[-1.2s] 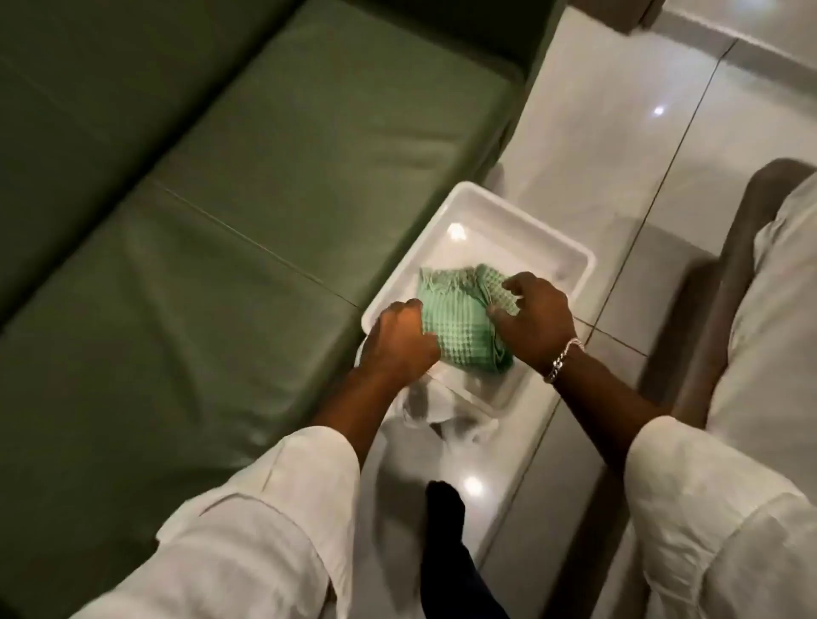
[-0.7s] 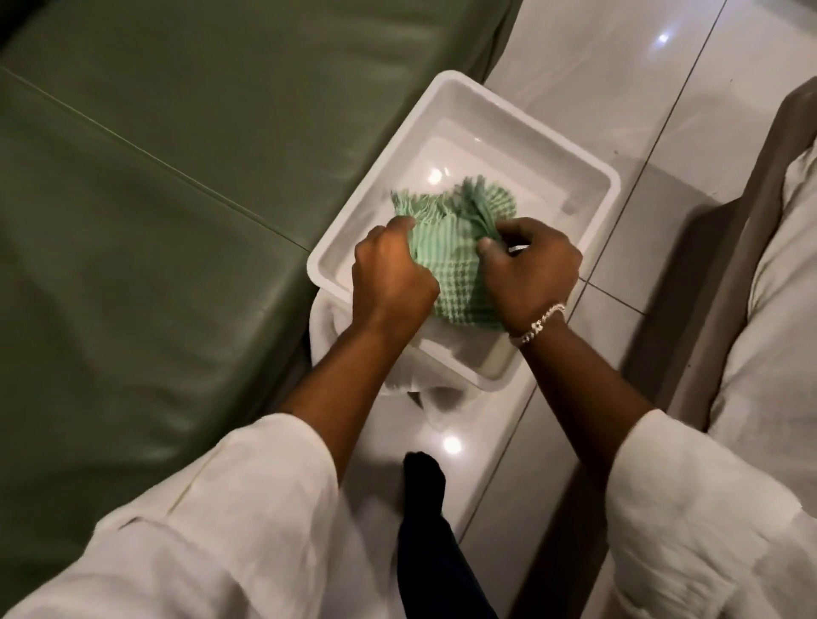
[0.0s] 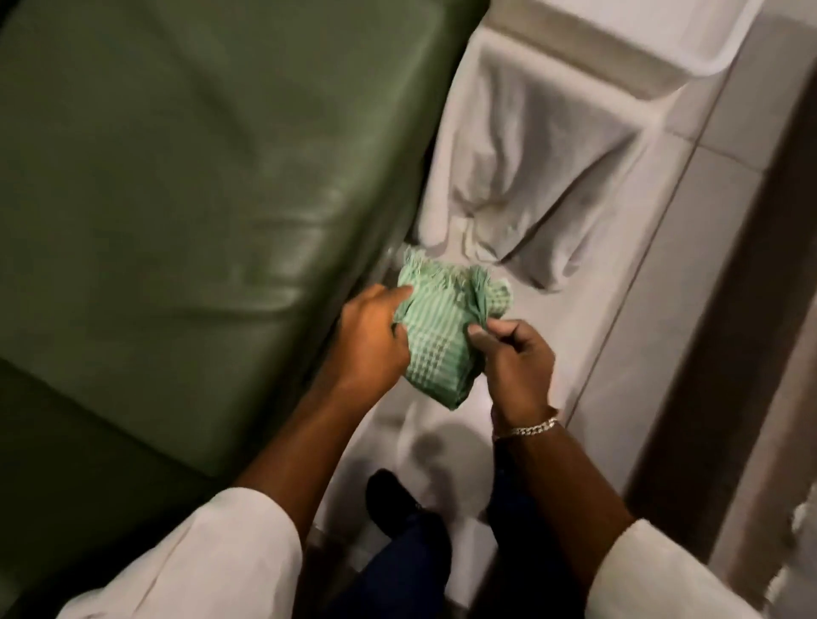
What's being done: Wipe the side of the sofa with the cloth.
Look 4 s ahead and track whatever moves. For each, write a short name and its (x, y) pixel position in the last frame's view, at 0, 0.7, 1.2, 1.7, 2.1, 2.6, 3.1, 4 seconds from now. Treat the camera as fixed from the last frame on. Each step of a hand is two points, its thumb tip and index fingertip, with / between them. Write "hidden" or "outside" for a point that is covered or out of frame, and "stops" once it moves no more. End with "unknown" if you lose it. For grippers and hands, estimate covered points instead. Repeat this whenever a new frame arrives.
green checkered cloth: (444, 329) (326, 395) (319, 370) (321, 380) (330, 372) (347, 336) (357, 327) (377, 275)
left hand: (395, 329)/(405, 289) (316, 417)/(330, 387) (316, 371)/(320, 309) (326, 357)/(330, 292) (332, 350)/(339, 283) (353, 314)/(365, 251) (364, 300)/(375, 236) (379, 271)/(392, 208)
right hand: (467, 334)/(480, 329) (326, 396)/(337, 390) (328, 355)/(346, 346) (315, 379)/(344, 356) (313, 367)/(342, 341) (345, 323)/(369, 304) (364, 312)/(379, 299) (367, 269)/(390, 243)

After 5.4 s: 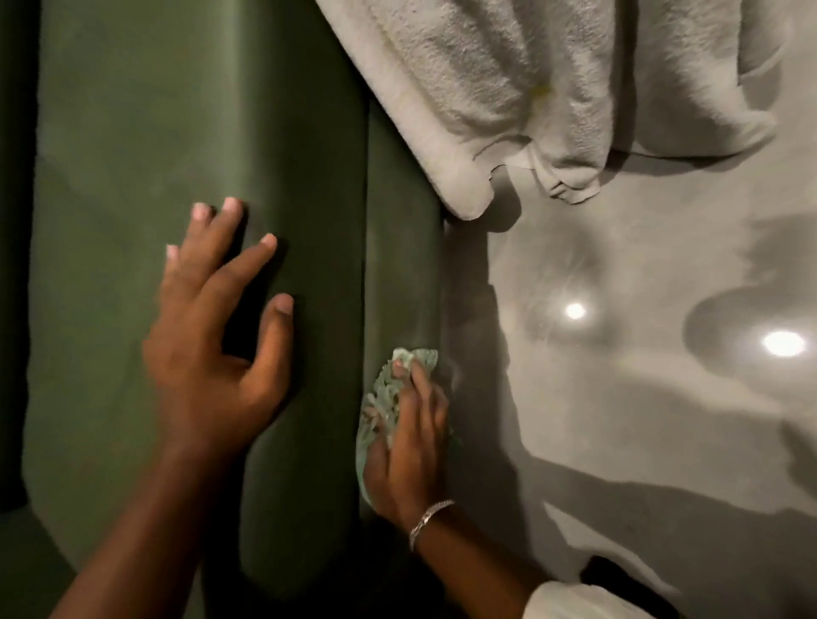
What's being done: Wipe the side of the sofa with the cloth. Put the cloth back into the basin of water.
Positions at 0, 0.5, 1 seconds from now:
green checkered cloth: (393, 415) hidden outside

